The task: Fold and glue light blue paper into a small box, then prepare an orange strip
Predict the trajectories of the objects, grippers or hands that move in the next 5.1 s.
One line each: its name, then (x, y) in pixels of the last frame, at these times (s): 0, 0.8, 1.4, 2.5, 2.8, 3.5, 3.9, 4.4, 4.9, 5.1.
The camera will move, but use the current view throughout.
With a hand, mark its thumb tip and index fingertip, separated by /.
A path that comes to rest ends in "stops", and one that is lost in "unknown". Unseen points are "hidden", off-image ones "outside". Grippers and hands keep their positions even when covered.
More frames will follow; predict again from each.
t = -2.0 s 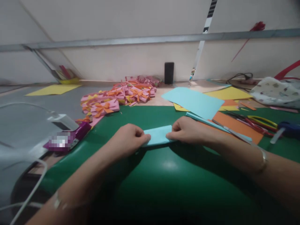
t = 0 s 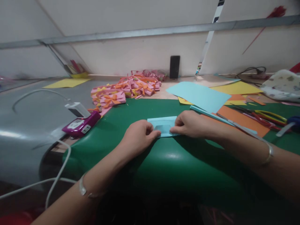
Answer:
folded light blue paper: (163, 126) (162, 127) (161, 128) (162, 127) (160, 129) (160, 130) (150, 129) (149, 132) (146, 134) (147, 135)
left hand: (160, 132)/(150, 139) (159, 131)/(151, 140) (157, 134)/(151, 142) (157, 133)/(154, 141) (157, 137)/(150, 148) (152, 139)/(152, 138) (147, 141)/(158, 141) (126, 165)/(147, 149) (124, 138)/(136, 123) (144, 109)/(150, 99)
right hand: (171, 131)/(182, 135) (171, 135)/(180, 137) (172, 135)/(180, 136) (171, 135)/(181, 136) (171, 135)/(180, 136) (174, 135)/(182, 137) (171, 138)/(167, 139) (168, 144)/(166, 150) (164, 138)/(156, 123) (163, 140)/(154, 130)

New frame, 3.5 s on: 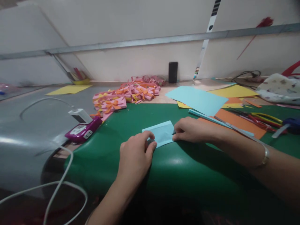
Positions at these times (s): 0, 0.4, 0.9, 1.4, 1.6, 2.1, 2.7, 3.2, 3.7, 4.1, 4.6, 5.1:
folded light blue paper: (159, 134) (150, 133) (149, 136) (146, 138) (147, 139) (169, 122) (164, 112) (168, 111) (169, 108) (167, 107) (165, 100) (166, 99)
left hand: (152, 143)/(152, 142) (147, 145)/(158, 145) (127, 169)/(147, 153) (124, 142)/(136, 127) (144, 114)/(149, 104) (177, 112)/(175, 99) (165, 104)/(161, 101) (167, 106)/(164, 101) (165, 101)/(162, 101) (161, 95)/(162, 101) (165, 98)/(162, 94) (166, 103)/(163, 96)
right hand: (173, 138)/(181, 140) (171, 142)/(167, 143) (168, 148)/(166, 154) (163, 141)/(155, 128) (163, 144)/(153, 134) (181, 103)/(177, 107) (172, 113)/(164, 101) (176, 110)/(166, 101) (179, 109)/(167, 104) (175, 113)/(165, 105) (177, 101)/(173, 98) (180, 102)/(176, 97)

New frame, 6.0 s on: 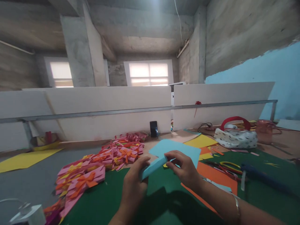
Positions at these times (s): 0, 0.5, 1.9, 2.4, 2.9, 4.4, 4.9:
folded light blue paper: (154, 166) (156, 168) (155, 178) (151, 184) (147, 190) (130, 184) (130, 184)
orange paper sheet: (213, 184) (213, 184) (213, 184) (213, 184) (213, 184) outside outside
metal ruler: hidden hidden hidden (222, 190) hidden (261, 195) (261, 195)
light blue paper strip: hidden hidden (188, 174) (196, 179) hidden (268, 195) (268, 195)
left hand: (146, 174)/(150, 160) (152, 179)/(152, 161) (152, 165)/(152, 168) unknown
right hand: (168, 164)/(163, 157) (168, 162)/(164, 157) (176, 152)/(172, 146) (203, 166)/(196, 158) (246, 183)/(237, 184) outside outside

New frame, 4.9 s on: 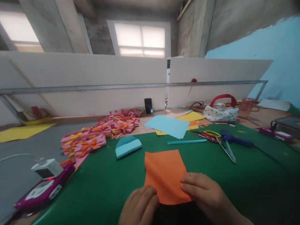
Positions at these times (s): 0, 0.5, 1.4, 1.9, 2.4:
orange paper sheet: (166, 176) (163, 169) (160, 158) (160, 159) (155, 174)
right hand: (191, 190)/(182, 185) (187, 187)/(187, 194) (179, 170)/(181, 176) (179, 170)/(181, 176) (166, 158)/(169, 165)

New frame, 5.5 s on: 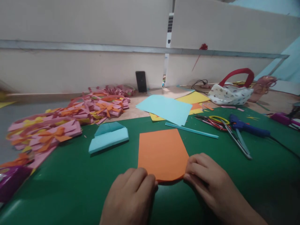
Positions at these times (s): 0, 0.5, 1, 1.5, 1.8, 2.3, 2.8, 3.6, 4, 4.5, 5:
orange paper sheet: (162, 154) (160, 155) (159, 156) (160, 155) (160, 155) (160, 155) (161, 156) (158, 157) (159, 158) (158, 159) (159, 162)
left hand: (155, 187)/(152, 194) (154, 183)/(151, 194) (156, 182)/(149, 197) (157, 178)/(151, 192) (156, 175)/(151, 188) (153, 176)/(150, 186) (154, 175)/(150, 188) (151, 180)/(145, 197) (151, 182)/(145, 196) (146, 185)/(144, 194) (131, 188)/(131, 195)
right hand: (189, 175)/(189, 184) (185, 173)/(189, 183) (182, 172)/(187, 180) (182, 171)/(186, 179) (183, 172)/(186, 180) (188, 171)/(184, 178) (197, 173)/(188, 166) (187, 176)/(183, 173) (186, 170)/(189, 178) (180, 181)/(174, 184) (196, 179)/(186, 183)

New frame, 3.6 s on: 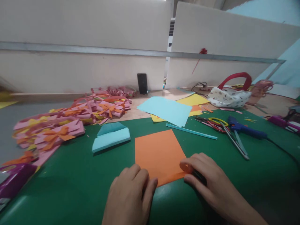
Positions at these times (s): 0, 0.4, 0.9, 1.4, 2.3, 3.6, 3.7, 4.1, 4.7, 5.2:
left hand: (153, 178)/(146, 194) (153, 179)/(146, 193) (148, 182)/(146, 191) (134, 185)/(133, 192) unknown
right hand: (187, 175)/(183, 171) (186, 169)/(189, 176) (180, 178)/(175, 181) (196, 178)/(186, 181) (200, 183)/(187, 178) (188, 176)/(182, 181) (188, 175)/(183, 180) (182, 171)/(184, 181) (182, 165)/(184, 173) (179, 174)/(173, 174)

